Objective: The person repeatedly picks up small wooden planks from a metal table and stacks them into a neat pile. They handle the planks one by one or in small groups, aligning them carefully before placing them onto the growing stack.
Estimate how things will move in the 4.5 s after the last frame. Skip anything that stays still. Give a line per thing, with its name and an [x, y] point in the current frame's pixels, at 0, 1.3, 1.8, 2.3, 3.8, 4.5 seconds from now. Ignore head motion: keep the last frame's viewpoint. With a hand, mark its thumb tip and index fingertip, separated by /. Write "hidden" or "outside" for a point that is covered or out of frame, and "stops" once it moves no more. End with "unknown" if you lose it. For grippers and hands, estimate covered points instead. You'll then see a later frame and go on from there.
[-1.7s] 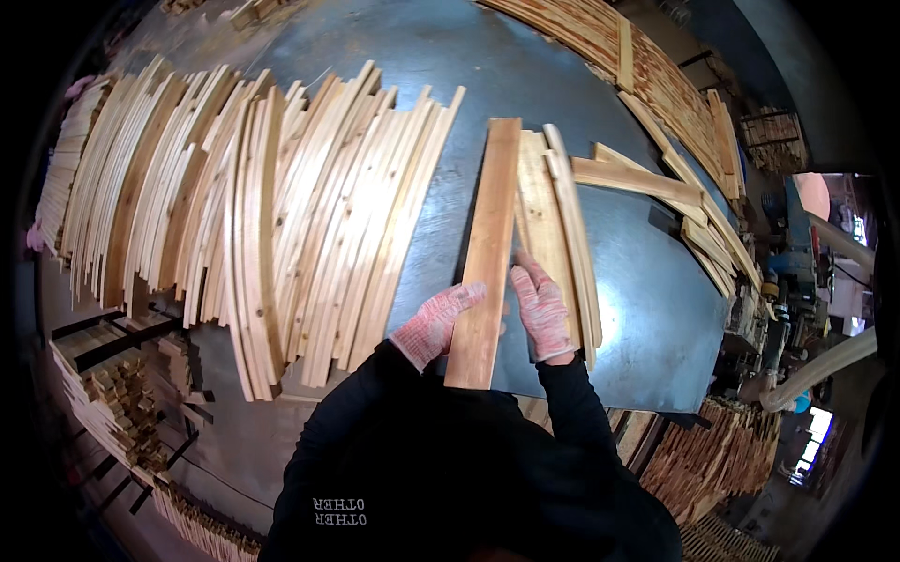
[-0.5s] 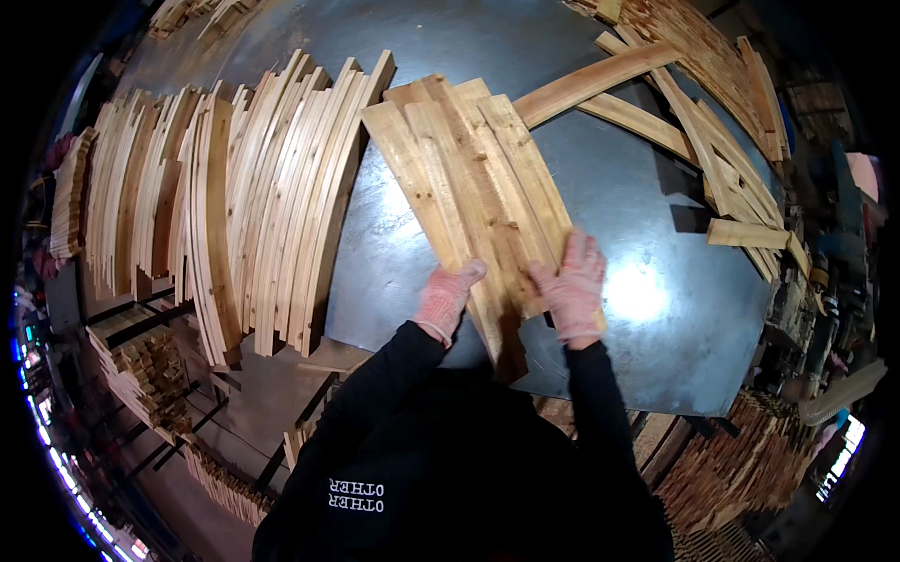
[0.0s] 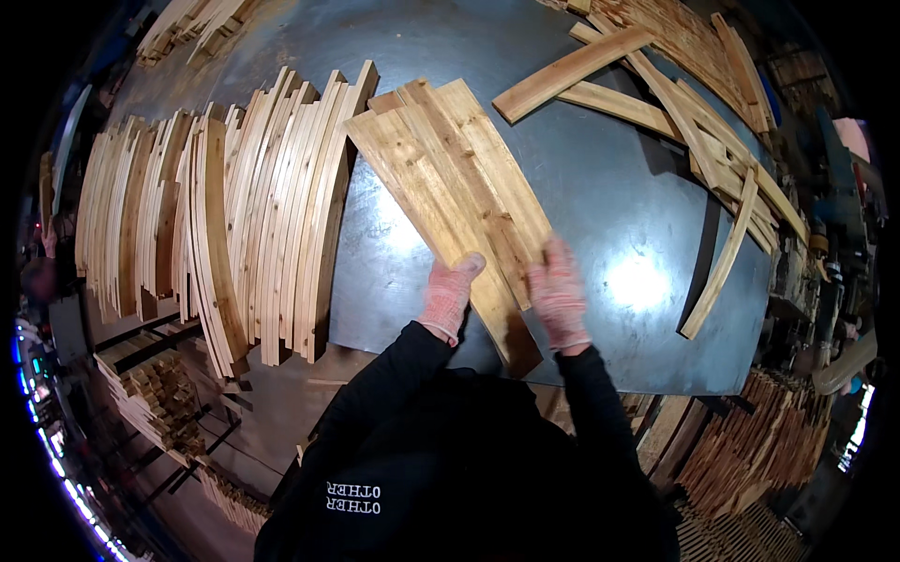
bundle of pale wooden planks: [453, 204] [411, 195] [430, 195] [414, 206] [357, 211] [357, 211]
left hand: [478, 257]/[469, 249] [425, 274]/[370, 225] [421, 253]/[398, 224] [393, 276]/[385, 292] [235, 318]/[197, 323] [272, 269]/[231, 241]
right hand: [516, 285]/[541, 244] [459, 299]/[476, 268] [465, 262]/[455, 249] [416, 270]/[451, 226] [274, 243]/[288, 190] [454, 222]/[477, 197]

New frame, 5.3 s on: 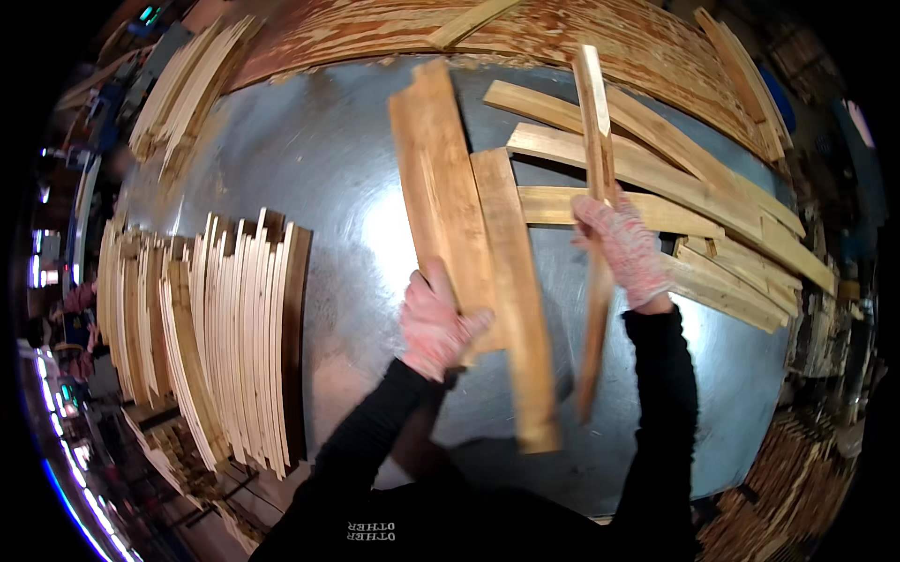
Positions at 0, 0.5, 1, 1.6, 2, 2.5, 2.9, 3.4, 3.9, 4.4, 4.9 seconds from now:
small stack of wooden planks: [186, 358] [186, 358] [187, 337] [189, 355] stops
curved wooden plank: [599, 225] [302, 247] [291, 358] stops
bundle of tan wooden planks: [447, 211] [389, 259] [389, 259] [361, 324] [359, 348] [360, 328] [368, 354] [376, 349] [384, 342] [370, 339] [366, 331]
tan wooden plank: hidden hidden hidden hidden [313, 347] [285, 369] hidden hidden hidden hidden hidden
wide curved wooden plank: hidden hidden [497, 282] [505, 352] [513, 364] [513, 364] [513, 364] [490, 325] hidden hidden hidden
pair of pale wooden planks: hidden [463, 129] [422, 185] [459, 213] [459, 213] [459, 213] [459, 213] [459, 213] [451, 190] [440, 163] [516, 222]
left hand: [492, 319]/[440, 261] [311, 389]/[283, 361] [211, 404]/[179, 393] [443, 377]/[381, 345] [329, 404]/[331, 359] [290, 434]/[303, 380] [390, 396]/[391, 387] [397, 393]/[396, 383] [412, 390]/[391, 377] [407, 408]/[341, 376] [389, 406]/[332, 373]
right hand: [581, 207]/[586, 183] [550, 144]/[571, 131] [489, 219]/[521, 211] [483, 372]/[503, 329] [439, 391]/[459, 360] [415, 418]/[432, 376] [416, 449]/[427, 416] [514, 393]/[551, 349] [490, 305]/[513, 248] [502, 251]/[535, 196] [573, 351]/[584, 286]

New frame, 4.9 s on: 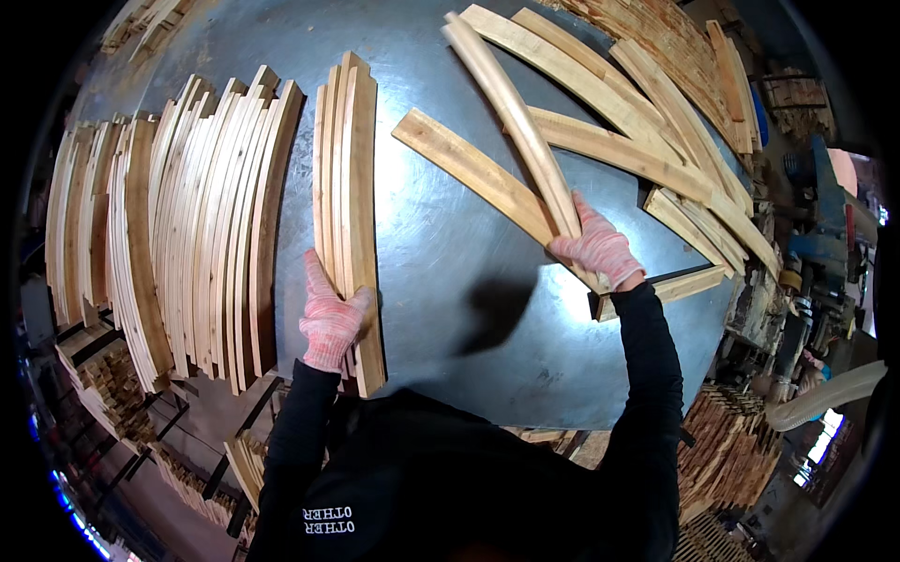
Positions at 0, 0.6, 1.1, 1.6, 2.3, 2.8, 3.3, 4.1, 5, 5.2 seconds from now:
bundle of tan wooden planks: [346, 211] [330, 206] [347, 213] [309, 203] stops
pair of pale wooden planks: [520, 126] [523, 190] [498, 121] [443, 116] [369, 69] outside hidden hidden hidden hidden
pair of yellowish wooden planks: hidden [474, 88] [474, 88] [474, 88] [474, 88] [450, 103] [457, 118] [409, 35] [425, 156] [424, 135]
reddish wooden plank: hidden hidden hidden hidden hidden hidden hidden [559, 130] [537, 95] [515, 155]
left hand: [364, 291]/[304, 253] [352, 308]/[295, 273] [374, 322]/[344, 291] [413, 192]/[398, 193] [391, 136]/[393, 130] [223, 50]/[212, 52] [338, 58]/[363, 34] [399, 175]/[392, 126] [408, 201]/[406, 200] [413, 215]/[393, 198]
right hand: [557, 249]/[571, 195] [556, 236]/[498, 214] [517, 191]/[471, 188] [449, 195]/[438, 195] [451, 99]/[434, 88] [455, 104]/[457, 88] [460, 148]/[449, 89] [477, 67]/[483, 16] [535, 128]/[568, 100] [526, 153]/[512, 151]

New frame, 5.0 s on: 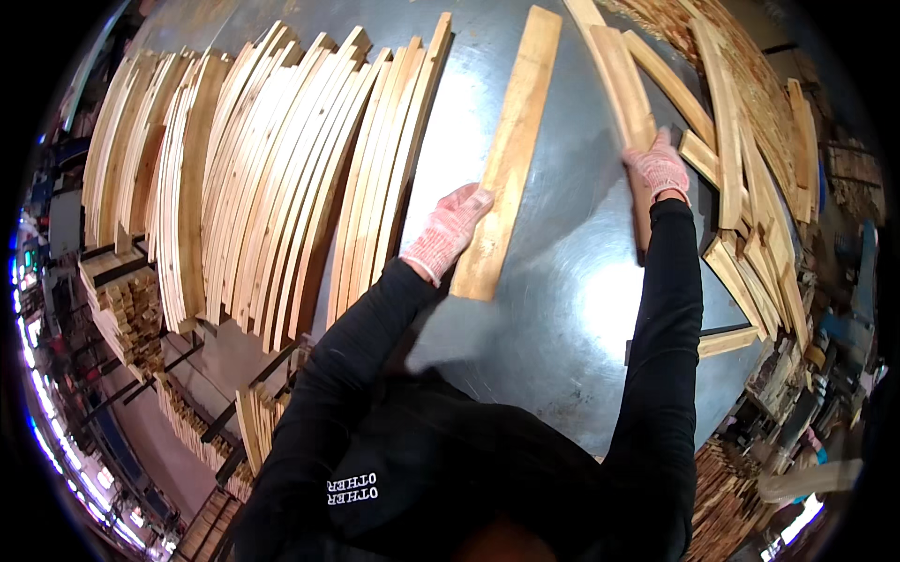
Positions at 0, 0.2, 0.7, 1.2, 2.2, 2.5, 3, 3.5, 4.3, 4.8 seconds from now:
bundle of tan wooden planks: [380, 176] [380, 176] [380, 176] [380, 176] [410, 182] [426, 192] [442, 198] [384, 183] [371, 196] [371, 196]
pair of yellowish wooden planks: [512, 155] [515, 134] [523, 161] outside hidden hidden hidden hidden hidden hidden
reddish wooden plank: [629, 119] [599, 175] [599, 185] [586, 177] [433, 178] hidden hidden hidden hidden hidden
bunch of golden wooden planks: hidden hidden hidden hidden hidden hidden [593, 31] [593, 31] [491, 108] [468, 105]
left hand: [488, 196]/[484, 194] [490, 212]/[472, 190] [517, 237]/[506, 212] outside [403, 337]/[341, 278] [413, 319]/[365, 259] [401, 313]/[391, 298] [363, 335]/[326, 288] [466, 179]/[470, 183] [466, 198]/[432, 149]
right hand: [619, 151]/[655, 130] [610, 175]/[594, 169] [593, 194]/[575, 175] [577, 184]/[580, 180] [408, 208]/[434, 191] [472, 239]/[472, 223] [446, 250]/[476, 211] [395, 266]/[395, 231] [533, 229]/[551, 194] [637, 312]/[645, 271]

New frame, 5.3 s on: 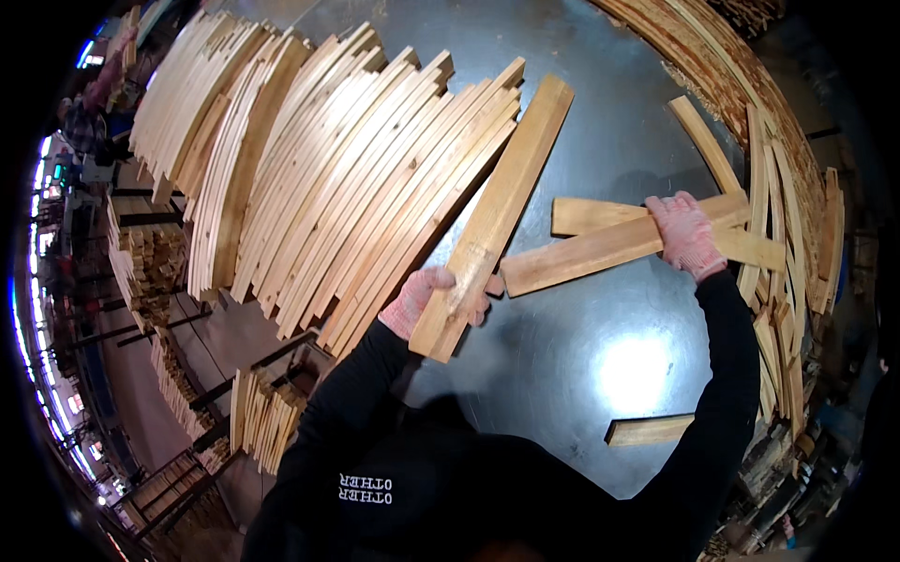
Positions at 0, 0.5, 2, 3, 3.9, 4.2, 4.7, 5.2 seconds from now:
small stack of wooden planks: [236, 162] [236, 162] [236, 162] [236, 162] [236, 162] [236, 162] [256, 138] [280, 131]
bunch of golden wooden planks: [499, 211] [564, 195] [559, 245] [525, 227] [444, 200] [483, 236] stops
brown wooden plank: [619, 244] [718, 102] hidden hidden hidden hidden hidden hidden
knotty wooden plank: hidden hidden [668, 230] [603, 261] hidden hidden hidden hidden
pale wooden plank: hidden hidden hidden hidden [606, 166] [647, 242] [297, 172] [284, 111]
left hand: [452, 280]/[496, 264] [524, 303]/[510, 246] [506, 325]/[493, 272] [494, 317]/[464, 260] [425, 307]/[407, 253] [347, 245]/[302, 201] [242, 219]/[208, 176] [247, 222]/[218, 168]
right hand: [667, 245]/[656, 198] [706, 149]/[735, 115] [677, 332]/[712, 291] [594, 303]/[600, 303] [590, 229]/[640, 212] [638, 336]/[679, 312] [320, 137]/[299, 132] [288, 91]/[280, 88]

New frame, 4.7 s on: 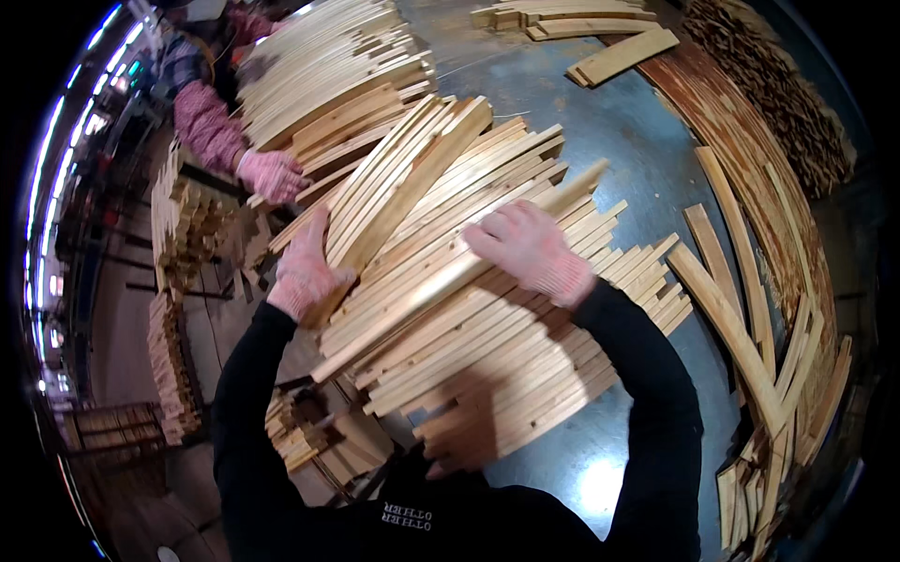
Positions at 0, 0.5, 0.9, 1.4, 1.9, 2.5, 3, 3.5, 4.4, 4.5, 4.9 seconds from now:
small stack of wooden planks: [387, 190] [407, 191] [397, 194] [388, 208] [388, 208] [388, 208] [388, 208] [397, 202] [479, 303] [509, 249] [607, 398]
large row of wooden planks: [499, 295] [499, 295] [499, 295] [499, 295] [499, 295] [499, 295] [499, 295] [513, 323] [473, 280] [503, 226] [614, 390]
bunch of golden wooden planks: [562, 386] [562, 386] [562, 386] [562, 386] [562, 386] [602, 361] [583, 343] hidden hidden hidden hidden
pale wooden plank: [457, 274] [453, 193] hidden hidden hidden hidden hidden hidden hidden hidden hidden
pair of tan wooden planks: hidden [743, 254] [736, 274] [860, 317] [681, 409] [695, 423] [611, 425] [590, 384] hidden hidden hidden
orange-brown wooden plank: hidden hidden hidden hidden hidden hidden hidden hidden [686, 457] [686, 457] [664, 479]
left hand: [345, 271]/[319, 206] [346, 274]/[333, 202] [338, 285]/[330, 213] [512, 312]/[510, 244] [615, 454]/[607, 445] [598, 435]/[608, 400] [554, 404]/[584, 376] [390, 262]/[351, 190] [403, 315]/[403, 253] [414, 278]/[425, 219] [643, 486]/[637, 474]
right hand: [491, 248]/[473, 234] [464, 173]/[454, 164] [712, 268]/[712, 245] [853, 329]/[858, 304] [736, 350]/[753, 356] [637, 452]/[637, 434] [515, 469]/[562, 452] [529, 408]/[565, 393] [572, 386]/[584, 368] [667, 406]/[682, 403] [676, 477]/[694, 479]

